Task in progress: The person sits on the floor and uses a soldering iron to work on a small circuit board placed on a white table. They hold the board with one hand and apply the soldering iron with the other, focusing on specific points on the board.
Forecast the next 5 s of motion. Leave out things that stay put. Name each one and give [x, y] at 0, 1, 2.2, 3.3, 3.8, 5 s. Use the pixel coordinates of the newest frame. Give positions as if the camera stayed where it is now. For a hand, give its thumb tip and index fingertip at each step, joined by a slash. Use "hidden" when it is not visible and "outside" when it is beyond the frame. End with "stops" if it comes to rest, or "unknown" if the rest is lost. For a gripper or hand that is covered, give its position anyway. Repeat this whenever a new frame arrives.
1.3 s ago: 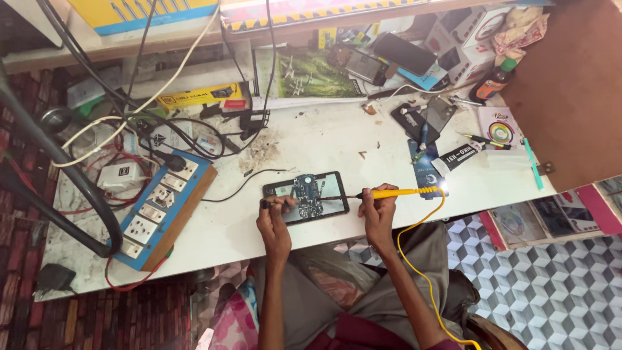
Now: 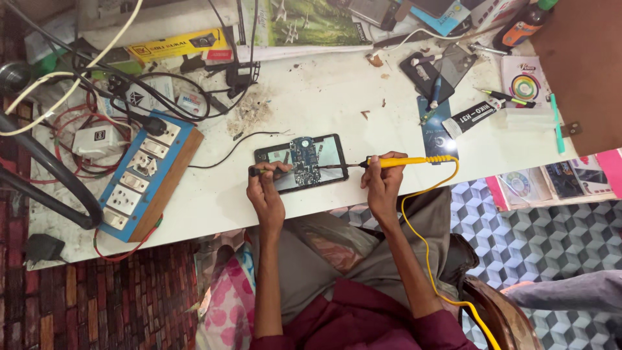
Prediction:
yellow soldering iron: [387, 162] [390, 164] [388, 162] [399, 150] [391, 153] [391, 157]
left hand: [268, 169]/[274, 170] [269, 169]/[275, 169] [264, 164]/[273, 164] [268, 155]/[276, 154] stops
right hand: [375, 156]/[384, 158] [381, 156]/[388, 157] [376, 155]/[384, 154] [400, 136]/[395, 140] [390, 144]/[389, 146] [392, 149]/[388, 147]

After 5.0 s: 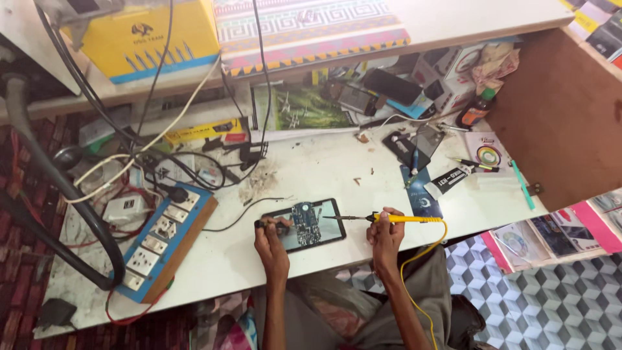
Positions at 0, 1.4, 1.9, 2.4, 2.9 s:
right hand: [385, 210]/[382, 208] [393, 204]/[385, 205] [388, 206]/[385, 211] [373, 210]/[374, 214] [364, 213]/[368, 214]

